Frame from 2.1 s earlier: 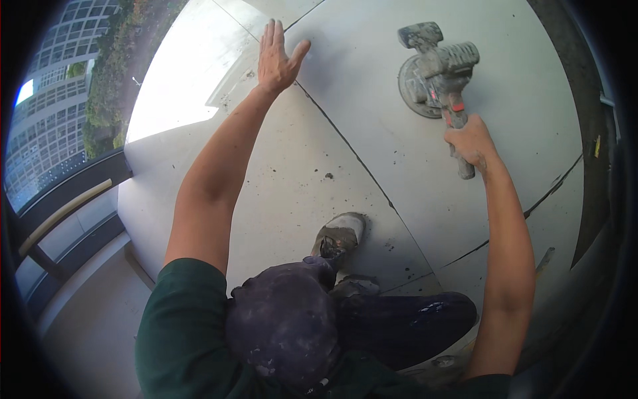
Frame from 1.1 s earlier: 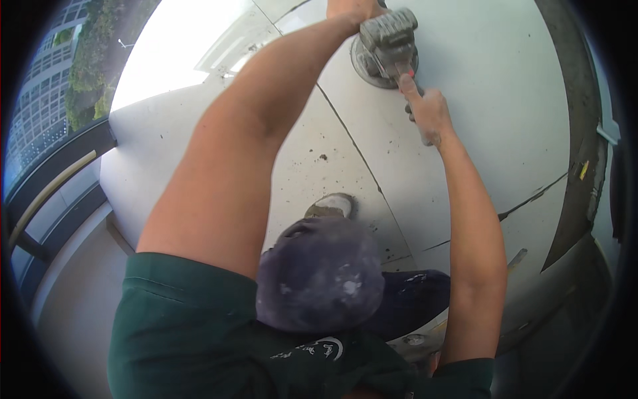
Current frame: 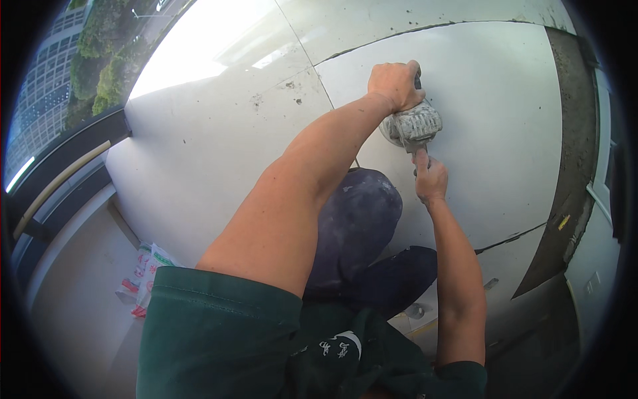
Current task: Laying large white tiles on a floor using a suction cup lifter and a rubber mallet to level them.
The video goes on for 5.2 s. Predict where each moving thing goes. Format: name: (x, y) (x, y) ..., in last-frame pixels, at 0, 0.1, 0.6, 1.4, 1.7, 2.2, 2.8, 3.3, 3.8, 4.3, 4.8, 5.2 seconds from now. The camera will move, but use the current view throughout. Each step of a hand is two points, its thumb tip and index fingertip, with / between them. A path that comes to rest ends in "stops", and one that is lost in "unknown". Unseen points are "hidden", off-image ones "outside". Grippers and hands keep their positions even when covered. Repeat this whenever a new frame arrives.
grey suction cup tile vibrator with red switch: (413, 125) (413, 126) (413, 124) (412, 112) (413, 115) (442, 176) (453, 222) stops
rubber mallet with wooden handle: (415, 312) (415, 312) (415, 312) (415, 312) (415, 312) (415, 312) (415, 312) (405, 310) (415, 291) (401, 266) (409, 267) (408, 265)
left hand: (419, 93)/(412, 79) (418, 93)/(412, 79) (419, 91)/(412, 77) (423, 81)/(409, 67) (346, 72)/(335, 43) (374, 185)/(384, 149) (382, 218)/(422, 211) (379, 216)/(422, 214) (379, 213)/(422, 207) (382, 209)/(421, 208) (378, 216)/(421, 207) (380, 218)/(422, 208)
right hand: (417, 151)/(415, 164) (417, 151)/(414, 165) (416, 149)/(415, 163) (409, 155)/(419, 155) (417, 157)/(425, 157) (443, 208)/(449, 207) (441, 278)/(453, 275) (396, 307)/(402, 313) (400, 294)/(408, 288) (388, 273)/(392, 264) (398, 274)/(397, 266) (396, 270)/(396, 264)

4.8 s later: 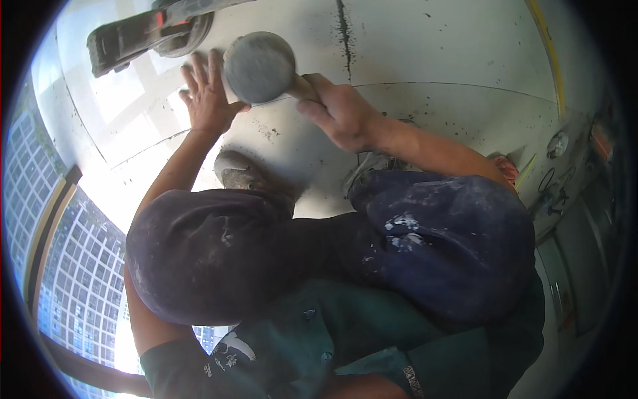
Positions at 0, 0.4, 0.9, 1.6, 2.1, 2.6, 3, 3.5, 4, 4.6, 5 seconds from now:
rubber mallet with wooden handle: (277, 77) (298, 70) (291, 68) (297, 73) (297, 73) (321, 66) (317, 62) (175, 81) (168, 89) hidden hidden
left hand: (244, 105)/(215, 50) (248, 103)/(217, 49) (247, 104)/(217, 48) (245, 103)/(215, 47) (240, 103)/(214, 47) (182, 101)/(142, 104) (142, 145)/(127, 152) (145, 149)/(128, 154) (114, 100)/(98, 106) (80, 39)/(66, 61) unknown
right hand: (303, 99)/(311, 89) (314, 94)/(322, 88) (305, 92)/(316, 87) (342, 80)/(355, 88) (370, 87)/(394, 79) (351, 97)/(352, 84) (357, 90)/(360, 82) (223, 83)/(226, 72) (205, 94)/(212, 81) unknown

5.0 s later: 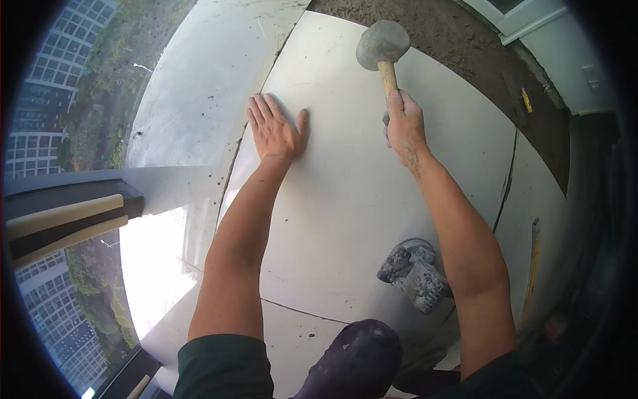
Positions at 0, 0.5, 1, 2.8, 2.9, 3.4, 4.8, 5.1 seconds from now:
rubber mallet with wooden handle: (386, 62) (359, 60) (373, 31) (447, 134) (446, 141) (484, 169) (501, 122) (495, 121)
right hand: (393, 97)/(383, 109) (370, 85)/(368, 95) (372, 65)/(370, 74) (459, 164)/(466, 153) (452, 166)/(448, 161) (484, 201)/(483, 188) (500, 140)/(492, 139) (496, 146)/(487, 145)

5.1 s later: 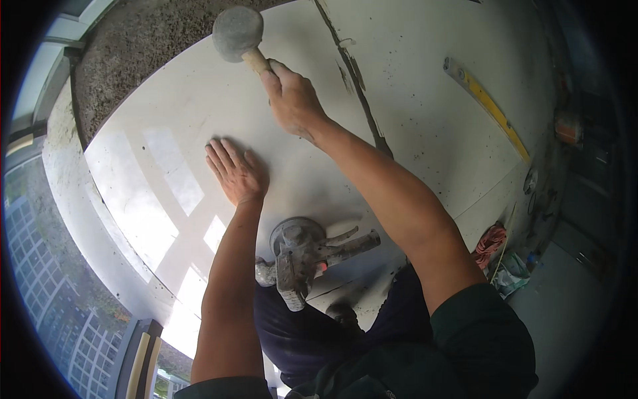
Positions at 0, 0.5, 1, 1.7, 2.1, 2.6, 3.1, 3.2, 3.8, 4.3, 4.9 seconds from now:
rubber mallet with wooden handle: (247, 49) (307, 98) (328, 161) (299, 75) (317, 60) (199, 85) (111, 170) (109, 169) (120, 166) (128, 174) (128, 174)
right hand: (269, 74)/(270, 75) (329, 135)/(325, 125) (354, 187)/(347, 170) (313, 95)/(315, 89) (322, 84)/(329, 80) (230, 98)/(246, 82) (134, 173)/(139, 157) (133, 168)/(139, 155) (144, 170)/(151, 154) (241, 127)/(235, 94) (247, 144)/(239, 107)

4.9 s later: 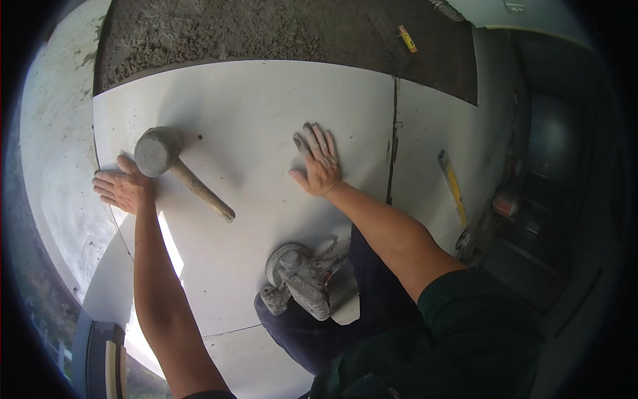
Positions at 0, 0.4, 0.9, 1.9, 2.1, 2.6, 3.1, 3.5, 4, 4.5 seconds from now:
rubber mallet with wooden handle: (176, 168) (176, 168) (176, 168) (176, 168) (176, 168) (176, 168) (176, 168) (176, 168) (176, 168) (177, 141)
steel trowel with yellow handle: (398, 34) (398, 34) (382, 11) (171, 46) (229, 40) (379, 45) (392, 59) (428, 55) (408, 26) (408, 26)
left hand: (124, 153)/(97, 172) (121, 157)/(97, 183) (120, 164)/(100, 187) (134, 161)/(113, 183) (131, 161)/(110, 184) (128, 157)/(107, 180) (122, 171)/(114, 188) (119, 183)/(108, 183) (117, 168)/(103, 182) (126, 165)/(110, 181)
right hand: (293, 171)/(298, 136) (311, 159)/(313, 125) (397, 20)/(403, 15) (159, 47)/(179, 46) (224, 37)/(238, 37) (376, 35)/(390, 35) (384, 51)/(391, 54) (431, 52)/(440, 49) (217, 217)/(219, 190) (206, 169)/(217, 181)

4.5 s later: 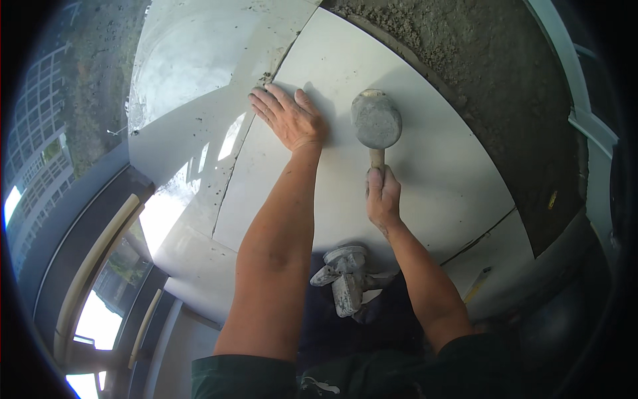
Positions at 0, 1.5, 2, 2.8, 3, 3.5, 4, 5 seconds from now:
rubber mallet with wooden handle: (377, 138) (416, 151) (327, 234) (316, 232) (346, 214) (347, 135) (352, 107) (359, 126)
right hand: (374, 171)/(368, 180) (405, 182)/(396, 193) (348, 241)/(357, 238) (323, 250)/(336, 248) (347, 239)/(352, 235) (350, 176)/(348, 184) (355, 152)/(349, 163) (359, 168)/(355, 175)

